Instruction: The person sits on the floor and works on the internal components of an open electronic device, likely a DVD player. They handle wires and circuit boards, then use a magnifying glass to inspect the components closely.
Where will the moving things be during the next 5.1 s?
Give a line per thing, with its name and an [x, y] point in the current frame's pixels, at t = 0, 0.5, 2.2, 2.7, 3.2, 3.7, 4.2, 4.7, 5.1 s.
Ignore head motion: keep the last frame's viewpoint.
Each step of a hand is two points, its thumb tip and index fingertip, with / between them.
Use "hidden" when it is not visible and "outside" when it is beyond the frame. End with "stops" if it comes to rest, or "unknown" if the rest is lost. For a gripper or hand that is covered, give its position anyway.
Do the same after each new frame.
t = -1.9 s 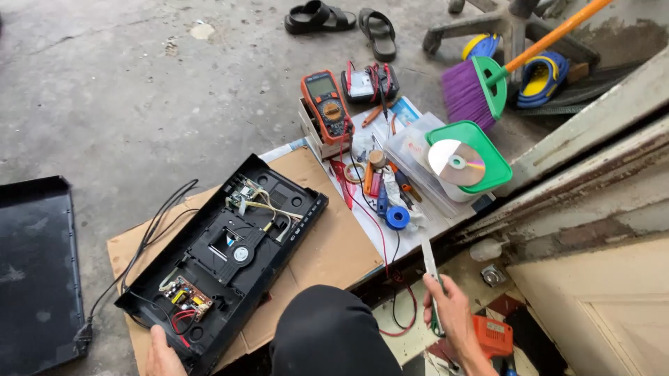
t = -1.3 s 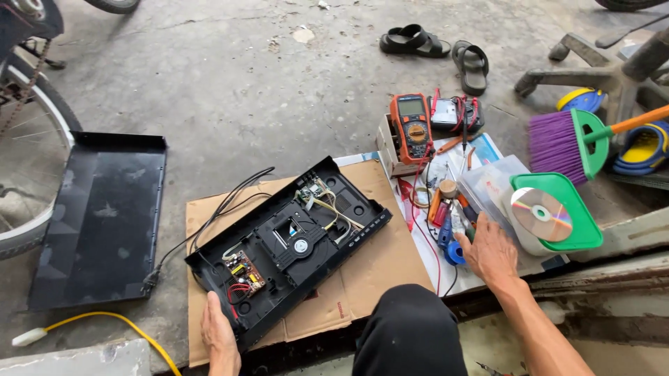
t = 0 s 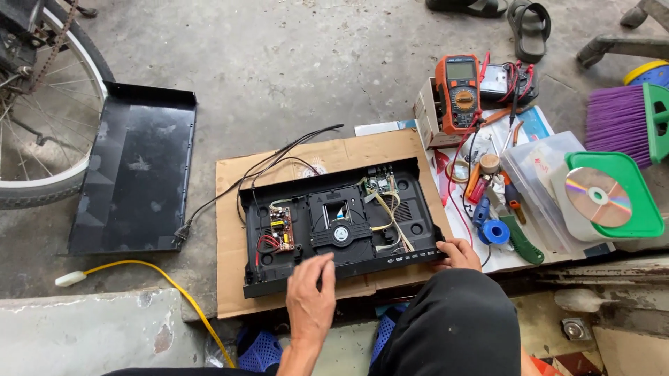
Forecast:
open black DVD player: [340, 227] [339, 228] [351, 220] stops
left hand: [330, 269]/[331, 258] [337, 286]/[341, 277] [333, 266]/[341, 277] [333, 277]/[345, 284] [261, 243]/[268, 236] [281, 253]/[281, 245] [286, 247]/[283, 245] [281, 249]/[278, 239] [253, 255]/[257, 242]
right hand: [439, 244]/[442, 246] [439, 246]/[441, 245] [401, 297]/[381, 253] [375, 336]/[342, 265] [373, 219]/[369, 202] [384, 224]/[376, 204] [387, 223]/[380, 204] [388, 223]/[379, 202] [390, 225]/[383, 209]

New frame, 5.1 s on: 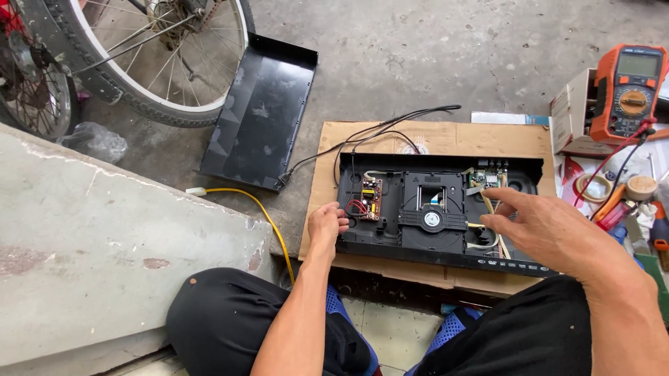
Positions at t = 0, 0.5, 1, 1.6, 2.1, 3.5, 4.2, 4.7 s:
black power cord with plug: [366, 135] [366, 135] [366, 135] [366, 135] [366, 135] [366, 135] [381, 124] [382, 136]
left hand: [332, 213]/[337, 203] [346, 207]/[345, 201] [346, 208]/[347, 201] [354, 205]/[355, 205] [349, 206]/[350, 210] [342, 164]/[347, 167] [364, 137]/[363, 141] [405, 150]/[410, 148]
right hand: [487, 219]/[482, 201] [485, 218]/[483, 200] [487, 217]/[483, 198] [486, 220]/[484, 201] [475, 212]/[475, 193] [461, 157]/[458, 137] [508, 110]/[516, 102] [473, 145]/[475, 137]

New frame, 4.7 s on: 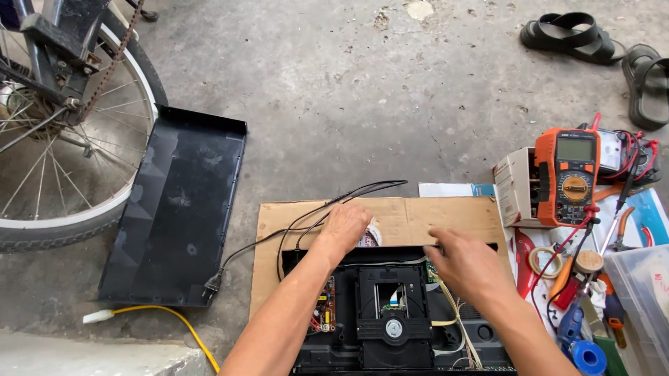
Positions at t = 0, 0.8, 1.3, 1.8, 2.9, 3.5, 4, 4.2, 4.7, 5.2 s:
black power cord with plug: [329, 207] [298, 191] [313, 192] [338, 181] [261, 193] [276, 332] [278, 330] [280, 328] [280, 323] [267, 271]
left hand: [356, 228]/[360, 225] [255, 169]/[263, 181] [273, 214]/[280, 189] [310, 206]/[309, 208] [228, 195]/[228, 164] outside outside outside outside [289, 304]/[297, 294]
right hand: [428, 248]/[429, 233] [408, 255]/[408, 256] [409, 260]/[406, 247] [401, 298]/[403, 269] [402, 288]/[402, 264] outside/[324, 368] outside outside outside/[336, 374] [354, 368]/[348, 315]

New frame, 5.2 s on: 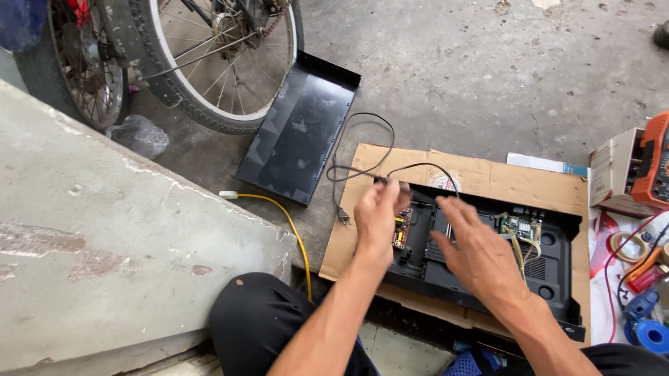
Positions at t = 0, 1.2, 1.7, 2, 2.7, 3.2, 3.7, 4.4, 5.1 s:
black power cord with plug: [371, 172] [380, 134] stops
left hand: [395, 181]/[399, 182] [375, 227]/[374, 227] [352, 227]/[357, 223] [340, 211]/[336, 214] [340, 216]/[340, 208] [340, 216]/[340, 208] [345, 215]/[342, 208] [338, 194]/[341, 196] [344, 199]/[341, 194]
right hand: [436, 237]/[439, 200] [532, 200]/[542, 182] [525, 207]/[535, 188] [523, 209]/[533, 187] [518, 208]/[529, 189] [515, 212]/[526, 191] [514, 212]/[525, 191] [506, 215]/[516, 200] [500, 216]/[508, 202]

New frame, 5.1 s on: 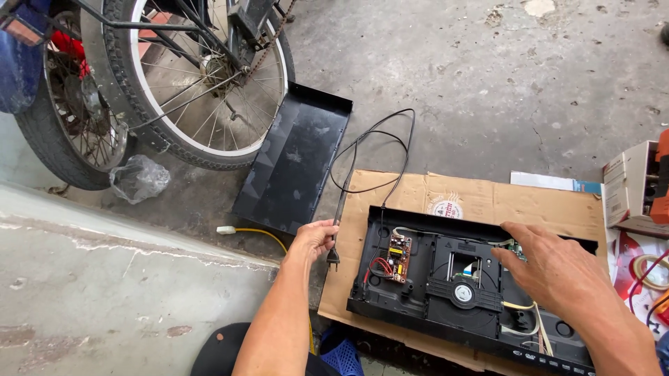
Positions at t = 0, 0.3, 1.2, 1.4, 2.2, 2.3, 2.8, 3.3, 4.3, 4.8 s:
open black DVD player: [473, 285] [473, 285] [473, 285] [473, 285] [473, 285] [478, 293] [478, 290] [476, 287] [464, 301] [464, 286]
black power cord with plug: [368, 159] [369, 159] [353, 157] [359, 162] stops
left hand: [338, 229]/[336, 222] [337, 229]/[335, 221] [307, 221]/[306, 212] [329, 217]/[326, 209] [340, 296]/[345, 282] [347, 303]/[349, 287] [365, 286]/[362, 297] [364, 289]/[360, 300] [349, 343]/[345, 296] [361, 320]/[354, 294]
right hand: [495, 250]/[504, 232] [495, 251]/[505, 233] [498, 254]/[506, 237] [498, 258]/[509, 235] [501, 269]/[510, 240] [496, 273]/[504, 242] [506, 282]/[512, 248] [502, 276]/[508, 242] unknown

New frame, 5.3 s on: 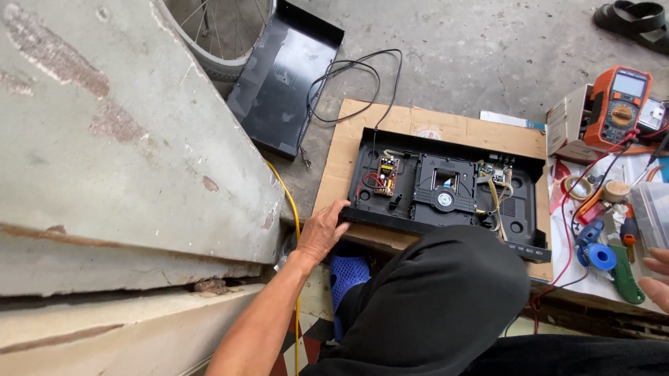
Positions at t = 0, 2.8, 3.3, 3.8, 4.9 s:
left hand: [345, 227]/[347, 205] [345, 214]/[351, 192] [347, 217]/[351, 191] [385, 176]/[381, 168] [368, 184]/[383, 169]

